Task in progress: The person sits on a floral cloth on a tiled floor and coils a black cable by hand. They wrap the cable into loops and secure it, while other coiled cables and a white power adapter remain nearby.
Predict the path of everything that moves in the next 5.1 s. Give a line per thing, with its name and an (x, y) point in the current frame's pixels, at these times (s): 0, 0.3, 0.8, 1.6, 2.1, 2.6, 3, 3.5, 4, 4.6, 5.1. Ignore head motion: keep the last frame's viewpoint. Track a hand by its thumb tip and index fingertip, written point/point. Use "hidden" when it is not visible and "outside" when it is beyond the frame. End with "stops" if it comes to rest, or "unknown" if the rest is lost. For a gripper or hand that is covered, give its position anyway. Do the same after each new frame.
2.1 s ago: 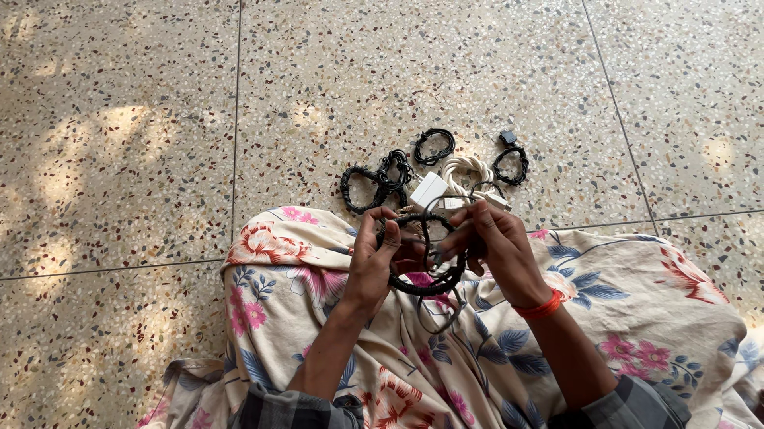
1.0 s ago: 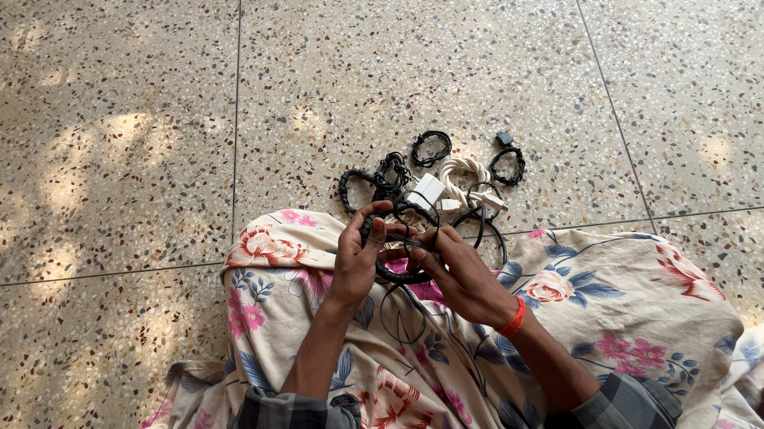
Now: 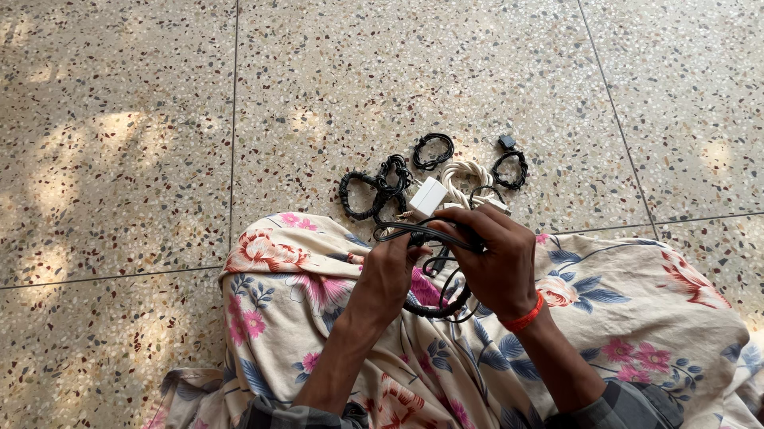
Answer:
long black cable: (432, 268) (428, 265) (432, 259) (422, 268) (435, 273) (431, 257) (442, 283) (432, 298) (446, 310) (404, 271) (399, 262)
left hand: (415, 247)/(418, 236) (412, 238)/(411, 224) (406, 238)/(416, 221) (404, 232)/(414, 222) (430, 265)/(426, 241) (407, 244)/(419, 225) (445, 272)/(435, 268) (428, 267)/(420, 252) (439, 297)/(432, 276) (387, 232)/(386, 226) (379, 228)/(375, 224)
right hand: (438, 227)/(443, 212) (443, 228)/(444, 218) (473, 205)/(460, 206) (450, 260)/(449, 243) (462, 226)/(470, 216) (467, 244)/(477, 266) (478, 212)/(501, 226) (464, 220)/(453, 221) (442, 282)/(450, 294) (416, 267)/(406, 263) (438, 250)/(447, 229)

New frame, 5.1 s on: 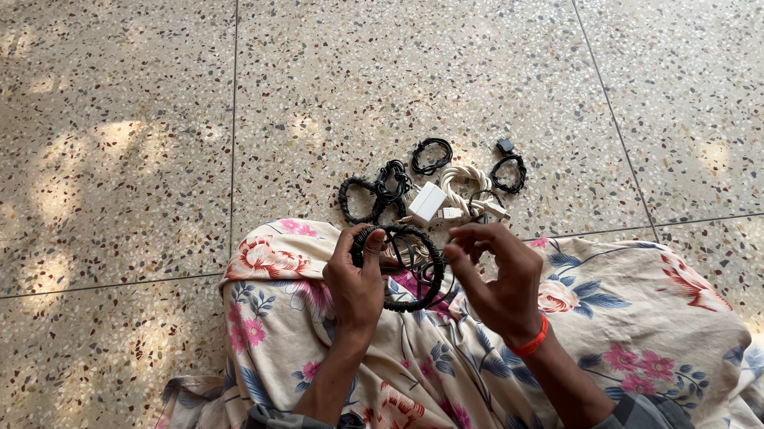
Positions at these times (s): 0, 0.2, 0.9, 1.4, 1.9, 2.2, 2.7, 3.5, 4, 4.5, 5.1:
long black cable: (401, 267) (399, 261) (403, 271) (412, 267) (418, 275) (428, 288) (448, 308) (425, 300) (422, 295) (436, 308) (426, 294)
left hand: (381, 233)/(376, 229) (391, 237)/(379, 233) (394, 238)/(390, 236) (403, 248)/(400, 231) (411, 273)/(404, 233) (403, 262)/(414, 233) (449, 282)/(435, 272) (410, 259)/(405, 253) (410, 262)/(404, 255) (429, 280)/(421, 263) (408, 259)/(409, 247)
right hand: (440, 255)/(449, 234) (399, 289)/(415, 242) (409, 271)/(422, 270) (417, 282)/(416, 274) (400, 288)/(411, 292) (433, 255)/(431, 271) (461, 210)/(452, 231) (582, 183)/(564, 186) (426, 259)/(425, 235) (432, 244)/(437, 242) (413, 287)/(419, 299)

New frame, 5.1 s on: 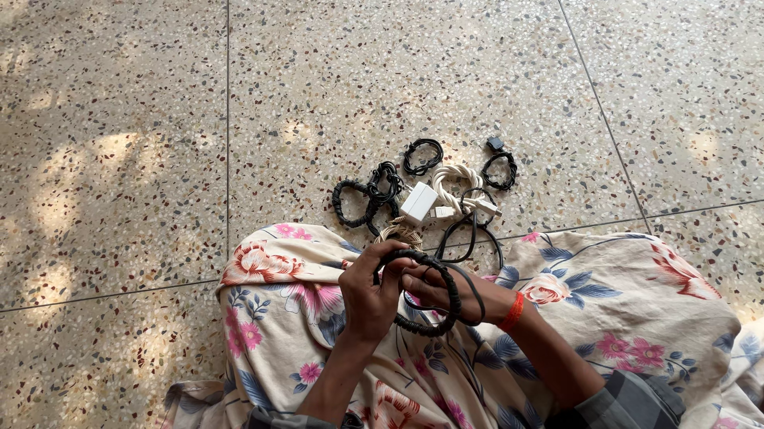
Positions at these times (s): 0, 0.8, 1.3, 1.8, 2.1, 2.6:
long black cable: (419, 292) (410, 278) (399, 260) (412, 262) (406, 255) (403, 244)
left hand: (399, 258)/(400, 246) (390, 245)/(386, 238) (378, 242)/(378, 236) (402, 248)/(401, 239) (387, 235)/(388, 226) (375, 240)/(365, 232)
right hand: (407, 286)/(413, 297) (411, 282)/(406, 257) (404, 284)/(409, 266) (398, 296)/(414, 287) (401, 283)/(414, 289) (421, 256)/(421, 247)

